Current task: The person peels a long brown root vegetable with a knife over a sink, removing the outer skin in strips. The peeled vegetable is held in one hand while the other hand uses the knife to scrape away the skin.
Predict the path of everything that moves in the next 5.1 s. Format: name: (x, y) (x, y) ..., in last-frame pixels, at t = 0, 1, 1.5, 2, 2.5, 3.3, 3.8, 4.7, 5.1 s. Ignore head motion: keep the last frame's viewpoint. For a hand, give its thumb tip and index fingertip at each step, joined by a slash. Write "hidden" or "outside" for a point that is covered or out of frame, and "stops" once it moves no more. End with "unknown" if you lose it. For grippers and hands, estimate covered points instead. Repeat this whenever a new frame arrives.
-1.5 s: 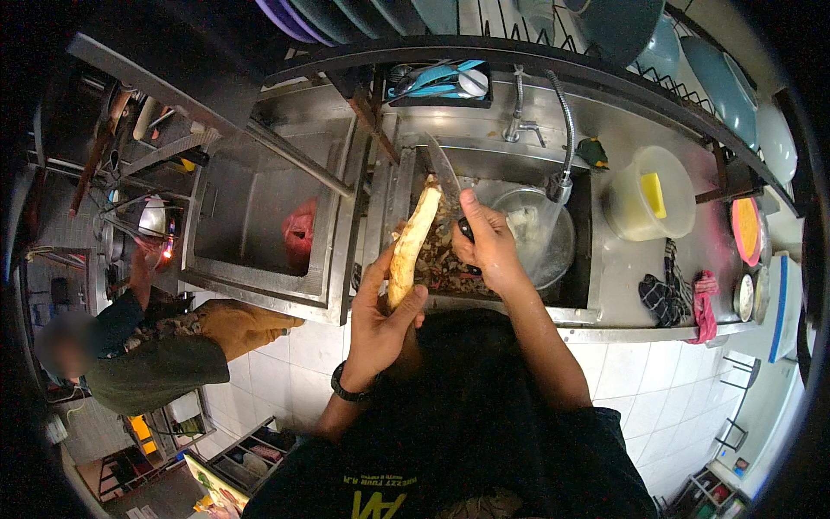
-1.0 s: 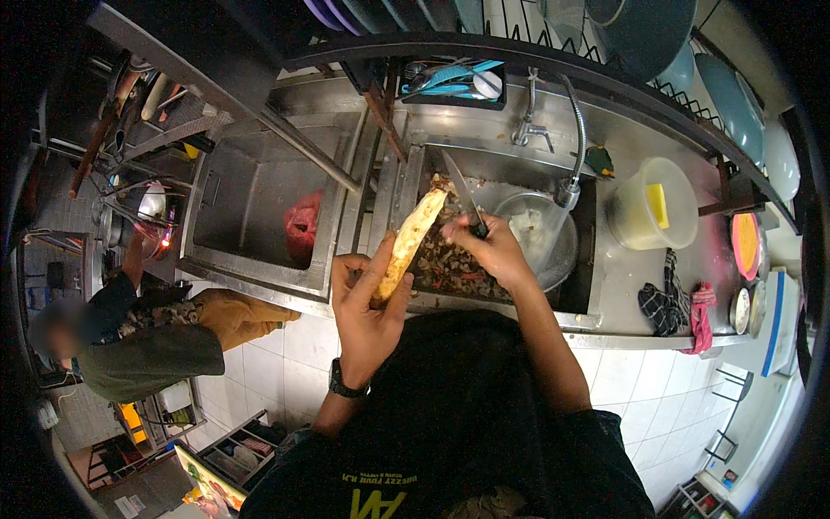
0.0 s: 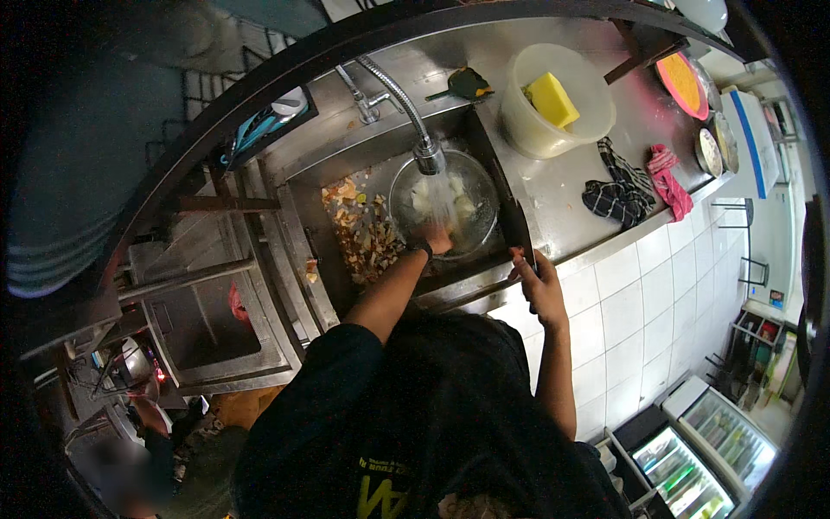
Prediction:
long partly peeled cassava root: (401, 241) (413, 254) (420, 249) (381, 246) (351, 266) (334, 245) (322, 250) (297, 299) (307, 302)
black-handled kitchen knife: (525, 240) (440, 249) (441, 255) (436, 224) (377, 193) (364, 181) (391, 217) (284, 314) (290, 300)
left hand: (445, 236)/(441, 217) (415, 268)/(404, 249) (432, 255)/(423, 252) (378, 261)/(378, 261) (333, 272)/(369, 271) (340, 287)/(329, 247) (287, 263)/(282, 236) (242, 301)/(233, 251) (266, 302)/(253, 249)
right hand: (515, 261)/(512, 258) (431, 229)/(428, 234) (436, 232)/(433, 234) (420, 215)/(412, 207) (356, 241)/(356, 201) (321, 218)/(343, 208) (344, 253)/(359, 241) (308, 329)/(278, 260) (315, 317)/(298, 255)

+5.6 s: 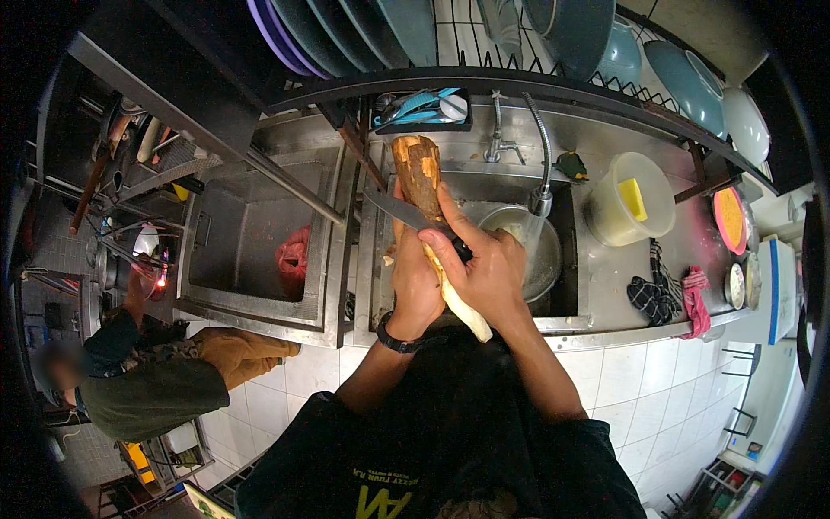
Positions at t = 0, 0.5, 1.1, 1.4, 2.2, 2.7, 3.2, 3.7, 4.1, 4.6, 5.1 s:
long partly peeled cassava root: (433, 244) (426, 244) (414, 257) (415, 251) (405, 272) (404, 265) (388, 265) (358, 273) (353, 286) (352, 277) (347, 281)
black-handled kitchen knife: (416, 219) (437, 187) (403, 226) (398, 208) (424, 187) (420, 177) (399, 179) (418, 202) (487, 160) (518, 152) (503, 141)
left hand: (417, 218)/(410, 182) (401, 217)/(400, 192) (387, 224)/(389, 196) (389, 219)/(382, 199) (388, 224)/(414, 224) (390, 227)/(389, 206) (383, 236)/(363, 209) (343, 244)/(338, 225) (336, 261)/(330, 239) (338, 250)/(335, 232) (332, 255)/(329, 238)
right hand: (424, 242)/(442, 190) (451, 210)/(445, 187) (409, 245)/(427, 186) (405, 223)/(421, 183) (431, 202)/(439, 184) (410, 226)/(425, 185) (400, 221)/(405, 194) (420, 223)/(427, 202) (490, 178)/(497, 168) (523, 176)/(525, 166) (515, 154)/(517, 152)

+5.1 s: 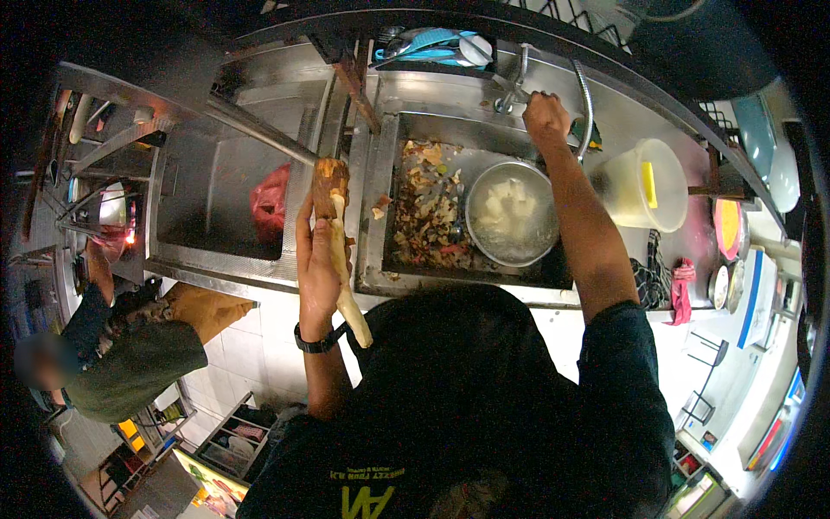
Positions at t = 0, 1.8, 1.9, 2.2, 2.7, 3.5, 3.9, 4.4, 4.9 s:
long partly peeled cassava root: (336, 249) (442, 271) (442, 268) (449, 262) (455, 267) (457, 265) (437, 274) (412, 274) (417, 273)
black-handled kitchen knife: (519, 92) (442, 260) (444, 259) (467, 239) (491, 244) (449, 195) (484, 137) (427, 197) (418, 197)
chrome tap handle: (528, 99) (545, 105) stops
left hand: (318, 220)/(314, 196) (390, 240)/(438, 202) (390, 239)/(438, 204) (419, 230)/(453, 227) (428, 224)/(478, 245) (433, 211)/(469, 222) (417, 208)/(457, 227) (385, 218)/(423, 229) (394, 220)/(424, 229)
right hand: (531, 110)/(532, 107) (447, 282)/(487, 181) (449, 283)/(490, 182) (461, 268)/(507, 174) (493, 260)/(541, 161) (459, 215)/(482, 158) (484, 173)/(496, 136) (440, 227)/(461, 144) (429, 224)/(453, 150)

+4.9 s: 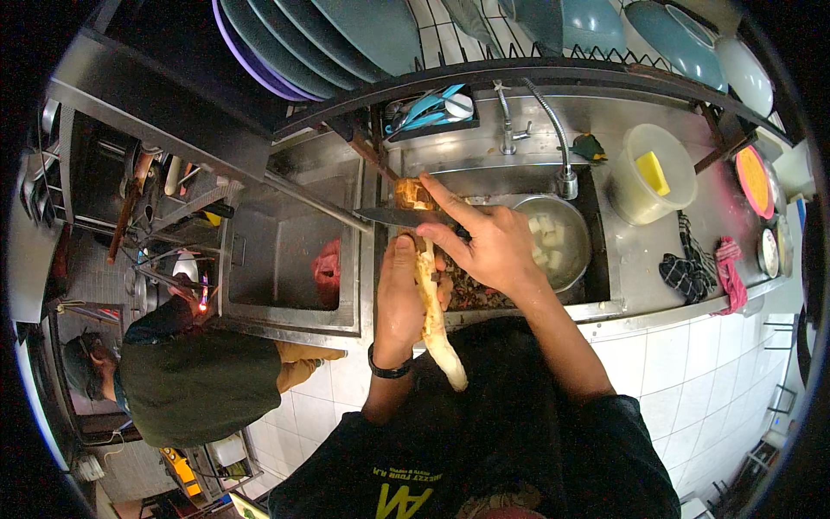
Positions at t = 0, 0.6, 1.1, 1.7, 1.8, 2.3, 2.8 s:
long partly peeled cassava root: (425, 279) (433, 277) (416, 282) (433, 283) (446, 301) (419, 281) (426, 282)
black-handled kitchen knife: (412, 218) (411, 202) (416, 214) (454, 177) (468, 148) (425, 212) (421, 213)
left hand: (400, 238)/(428, 246) (406, 231)/(435, 244) (400, 230)/(432, 241) (425, 235)/(458, 246) (432, 247)/(466, 257) (399, 240)/(428, 247) (402, 241)/(430, 250)
right hand: (424, 236)/(430, 180) (420, 217)/(431, 178) (426, 226)/(433, 186) (460, 174)/(471, 167) (479, 160)/(484, 160) (438, 224)/(436, 180) (435, 228)/(438, 190)

